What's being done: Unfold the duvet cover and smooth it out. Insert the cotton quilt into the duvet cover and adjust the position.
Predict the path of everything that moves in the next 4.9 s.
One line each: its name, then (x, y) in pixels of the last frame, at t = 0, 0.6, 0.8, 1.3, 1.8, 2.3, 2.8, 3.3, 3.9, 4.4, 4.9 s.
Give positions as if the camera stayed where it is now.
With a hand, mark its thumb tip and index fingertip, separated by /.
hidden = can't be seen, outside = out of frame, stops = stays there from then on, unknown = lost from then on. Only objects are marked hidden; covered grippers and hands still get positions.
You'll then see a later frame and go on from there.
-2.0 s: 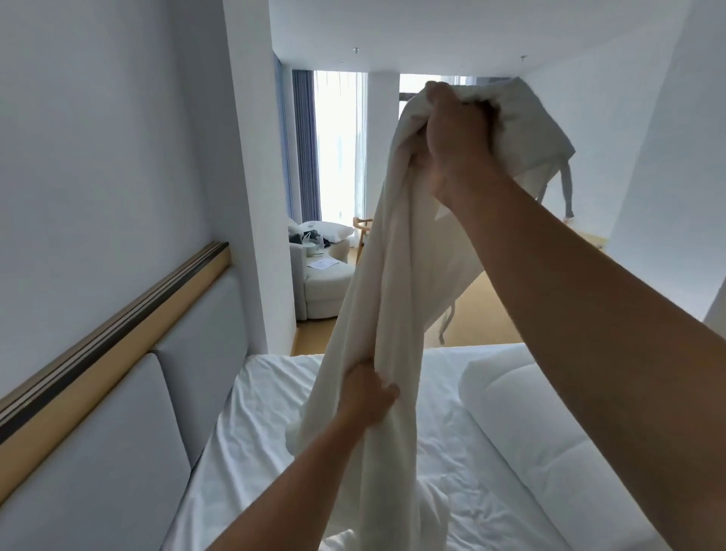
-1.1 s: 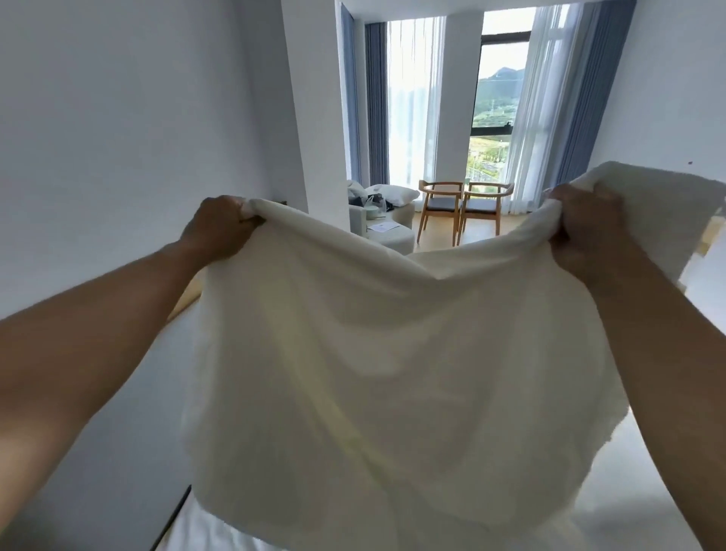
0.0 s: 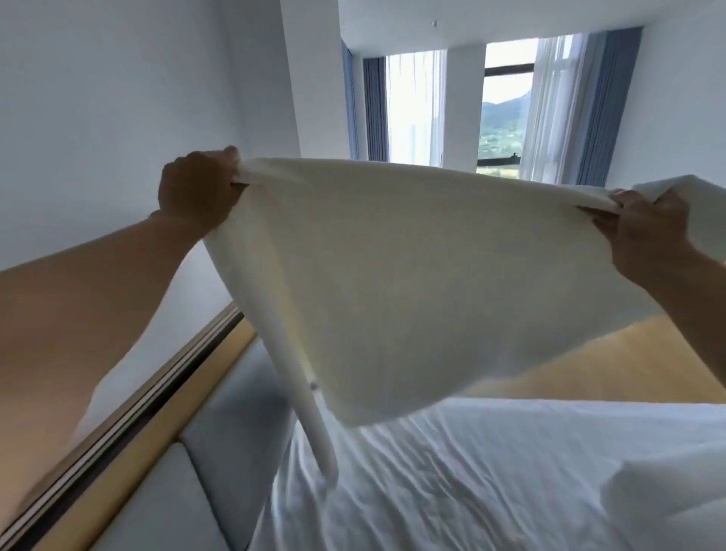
white duvet cover: (420, 284) (360, 507) (354, 533) outside outside outside outside outside stops
white cotton quilt: (672, 500) (672, 500) (672, 500) (672, 500) (672, 500) (672, 500) (672, 500) (672, 500) outside outside outside
left hand: (236, 175)/(221, 168) outside outside outside outside outside outside outside outside unknown
right hand: (605, 188)/(623, 191) outside outside outside outside outside outside outside outside unknown

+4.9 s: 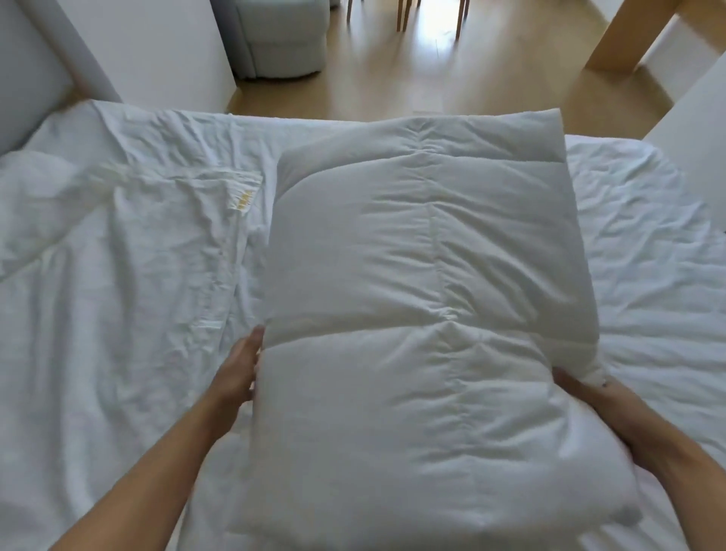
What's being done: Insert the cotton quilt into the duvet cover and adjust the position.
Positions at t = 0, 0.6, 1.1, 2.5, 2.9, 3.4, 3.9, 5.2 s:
white cotton quilt: (431, 318) (159, 321) (163, 321) (286, 334) (470, 296) (497, 296) (515, 294) (575, 290)
left hand: (272, 318)/(290, 331) outside outside (253, 401)/(257, 353) (532, 333)/(526, 276) (580, 375)/(534, 299) (564, 419)/(577, 362) (688, 265)/(690, 218)
right hand: (551, 377)/(544, 376) outside (12, 342)/(130, 334) (290, 354)/(318, 340) (566, 323)/(636, 308) (578, 332)/(632, 308) outside/(725, 370) (704, 241)/outside

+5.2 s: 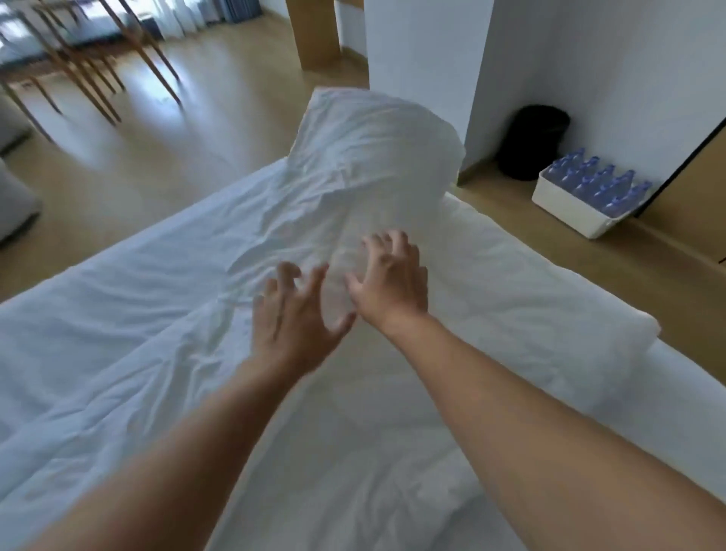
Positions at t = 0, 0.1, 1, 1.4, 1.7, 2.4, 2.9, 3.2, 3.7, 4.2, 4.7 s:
white cotton quilt: (346, 329) (337, 335) (309, 342) (307, 393) (282, 444) outside outside outside outside outside outside
left hand: (345, 310)/(317, 258) (333, 362)/(311, 292) (335, 363)/(324, 318) (406, 485)/(419, 424) outside outside outside outside outside outside outside
right hand: (344, 273)/(364, 241) (358, 313)/(381, 273) (355, 364)/(381, 347) (409, 499)/(424, 488) (328, 480)/(345, 430) outside outside outside outside outside outside

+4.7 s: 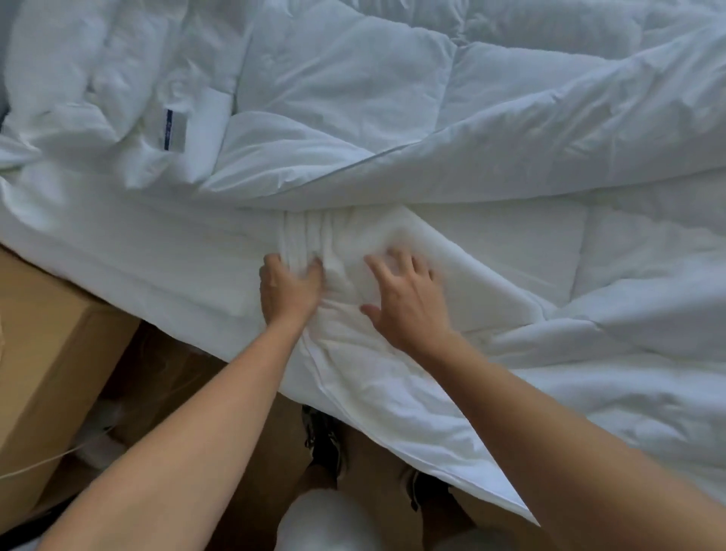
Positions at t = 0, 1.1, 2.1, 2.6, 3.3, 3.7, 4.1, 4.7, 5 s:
white cotton quilt: (431, 204) (308, 53) outside (380, 39) (584, 36) (552, 91) (429, 115) (327, 141) (346, 173)
left hand: (315, 256)/(290, 264) (114, 31)/(121, 55) outside (383, 94)/(364, 68) (486, 149)/(481, 106) (494, 149)/(487, 105) (373, 148)/(368, 109) (150, 272)/(151, 292) (203, 294)/(155, 276)
right hand: (362, 308)/(370, 259) (295, 91)/(289, 97) (368, 82)/(406, 35) (379, 89)/(405, 29) outside (519, 140)/(554, 126) (379, 179)/(410, 165) (198, 310)/(211, 281) (294, 283)/(308, 268)

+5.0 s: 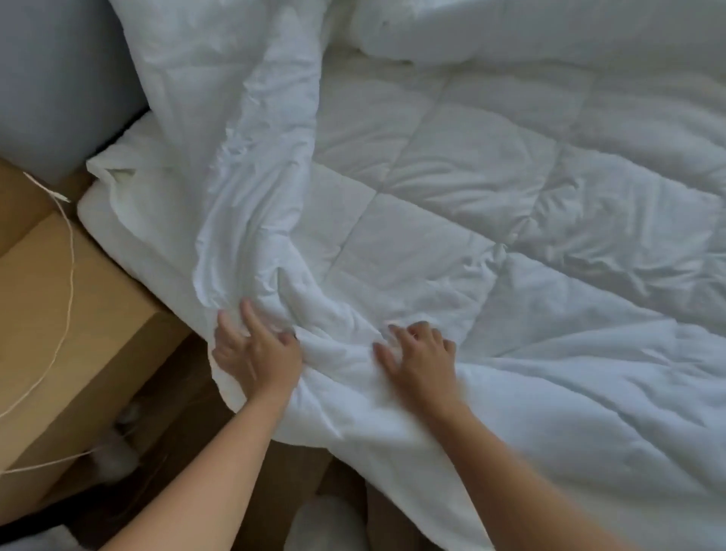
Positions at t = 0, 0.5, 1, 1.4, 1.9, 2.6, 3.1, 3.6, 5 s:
white cotton quilt: (454, 250) (718, 416) outside outside outside (554, 409) (434, 313) (365, 221) (226, 172)
left hand: (285, 334)/(247, 307) outside/(693, 530) outside outside outside (415, 512)/(406, 449) (286, 303)/(232, 285) (237, 314)/(208, 289) (164, 201)/(178, 197)
right hand: (379, 346)/(390, 330) outside outside outside outside outside/(452, 502) (316, 471)/(304, 440) (239, 250)/(268, 217) (179, 231)/(193, 209)

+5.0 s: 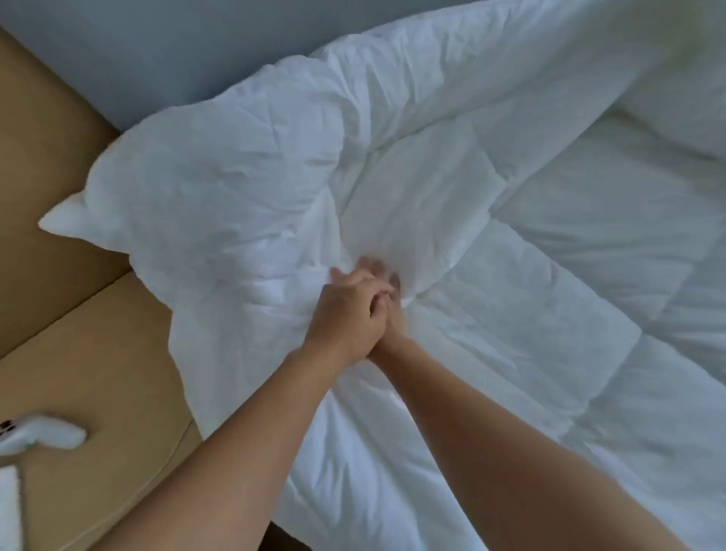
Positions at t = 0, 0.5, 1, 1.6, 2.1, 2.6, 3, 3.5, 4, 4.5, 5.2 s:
white cotton quilt: (454, 261) outside outside outside outside outside outside outside outside outside outside
left hand: (380, 295)/(391, 286) (629, 540)/(611, 491) unknown
right hand: (356, 309)/(371, 277) outside unknown

